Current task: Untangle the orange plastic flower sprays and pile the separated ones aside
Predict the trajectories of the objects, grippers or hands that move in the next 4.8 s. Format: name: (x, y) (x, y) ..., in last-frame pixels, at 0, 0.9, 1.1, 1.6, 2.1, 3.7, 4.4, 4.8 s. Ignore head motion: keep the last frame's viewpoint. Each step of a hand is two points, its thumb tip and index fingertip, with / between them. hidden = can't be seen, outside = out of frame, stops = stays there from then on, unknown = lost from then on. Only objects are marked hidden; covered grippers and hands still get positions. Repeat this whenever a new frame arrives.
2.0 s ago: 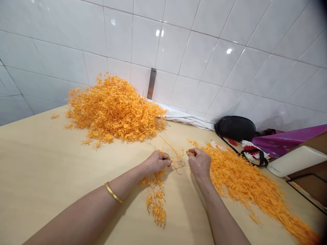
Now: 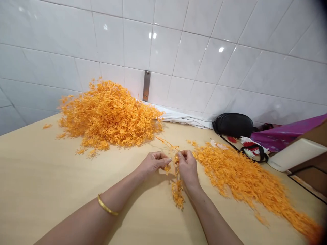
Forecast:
orange plastic flower spray: (176, 182) (161, 179) (158, 181) (167, 176) (160, 183) (171, 179) (164, 162) (164, 156)
left hand: (172, 159)/(169, 162) (173, 165)/(168, 167) (171, 165)/(166, 167) (167, 159)/(164, 161) (170, 162)/(165, 164) (170, 171)/(168, 169) (161, 152)/(165, 155) (161, 153)/(164, 153)
right hand: (179, 153)/(180, 157) (176, 152)/(175, 156) (197, 148)/(198, 150) (173, 156)/(175, 159) (198, 145)/(200, 152) (204, 145)/(201, 150) (178, 157)/(173, 155) (162, 169)/(156, 166)

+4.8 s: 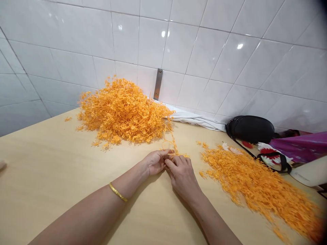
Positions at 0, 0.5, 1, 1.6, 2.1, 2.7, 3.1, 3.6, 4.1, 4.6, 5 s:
orange plastic flower spray: (174, 155) (171, 153) (176, 154) (172, 159) (173, 167) (176, 167) (177, 169) (175, 169) (173, 162) (173, 160) (172, 164)
left hand: (171, 152)/(174, 152) (171, 152)/(170, 147) (175, 157)/(175, 151) (168, 152)/(168, 149) (170, 154)/(171, 156) (179, 158)/(176, 160) (180, 163)/(177, 163) (178, 161)/(175, 161) (176, 154)/(173, 154) (174, 154)/(173, 153) (176, 158)/(176, 155)
right hand: (171, 167)/(165, 164) (173, 161)/(172, 165) (170, 160)/(167, 162) (199, 159)/(198, 164) (176, 161)/(173, 164) (180, 158)/(179, 161) (182, 158)/(180, 164) (210, 150)/(205, 154) (205, 155)/(202, 151) (180, 159)/(180, 165) (199, 150)/(197, 153)

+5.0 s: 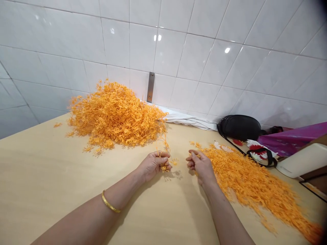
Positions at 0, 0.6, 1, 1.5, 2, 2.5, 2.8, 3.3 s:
orange plastic flower spray: (165, 165) (165, 163) (166, 161) (165, 155) (165, 161) (156, 160) (163, 158) (178, 71)
left hand: (169, 159)/(169, 156) (166, 156)/(167, 155) (166, 153)/(167, 154) (166, 153)/(167, 154) (166, 154)/(166, 153) (160, 149)/(163, 152) (170, 151)/(170, 155) (185, 59)/(176, 79)
right hand: (191, 150)/(190, 152) (196, 149)/(196, 152) (168, 165)/(163, 156) (172, 168)/(161, 161) (159, 171)/(159, 179) (187, 160)/(181, 159) (175, 162)/(172, 167) (168, 166)/(167, 173)

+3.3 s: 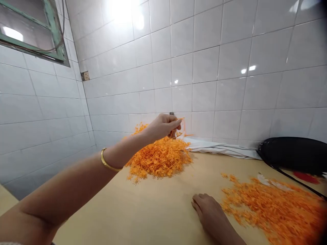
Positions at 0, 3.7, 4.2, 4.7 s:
tangled heap of orange flower sprays: (158, 155) hidden (153, 159) (149, 159)

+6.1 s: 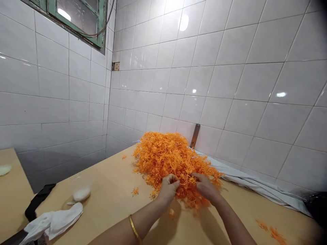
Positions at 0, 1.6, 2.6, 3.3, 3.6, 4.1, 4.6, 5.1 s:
orange plastic flower spray: (189, 193) (257, 211) outside outside outside outside outside outside
left hand: (181, 180)/(177, 184) (170, 163)/(168, 153) (223, 243)/outside outside (216, 226)/(214, 236) outside outside (204, 212)/(204, 221)
right hand: (196, 181)/(188, 180) (279, 215)/(272, 211) outside outside outside outside outside outside

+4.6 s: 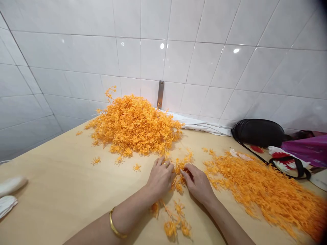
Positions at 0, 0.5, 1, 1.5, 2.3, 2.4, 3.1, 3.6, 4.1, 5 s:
orange plastic flower spray: (175, 196) (166, 197) (165, 200) (163, 202) (159, 210) stops
left hand: (175, 173)/(175, 173) (162, 156)/(163, 162) (172, 159)/(169, 170) (172, 168)/(170, 166) (179, 172)/(174, 176) (178, 171)/(173, 175) (176, 171)/(172, 173) (177, 171)/(172, 173) (175, 172)/(170, 174) (180, 172)/(175, 175)
right hand: (184, 171)/(184, 176) (185, 172)/(192, 182) (178, 180)/(173, 178) (185, 172)/(185, 161) (180, 172)/(186, 179) (181, 170)/(185, 177) (181, 171)/(181, 176) (186, 172)/(186, 178) (187, 173)/(191, 179) (177, 171)/(181, 177)

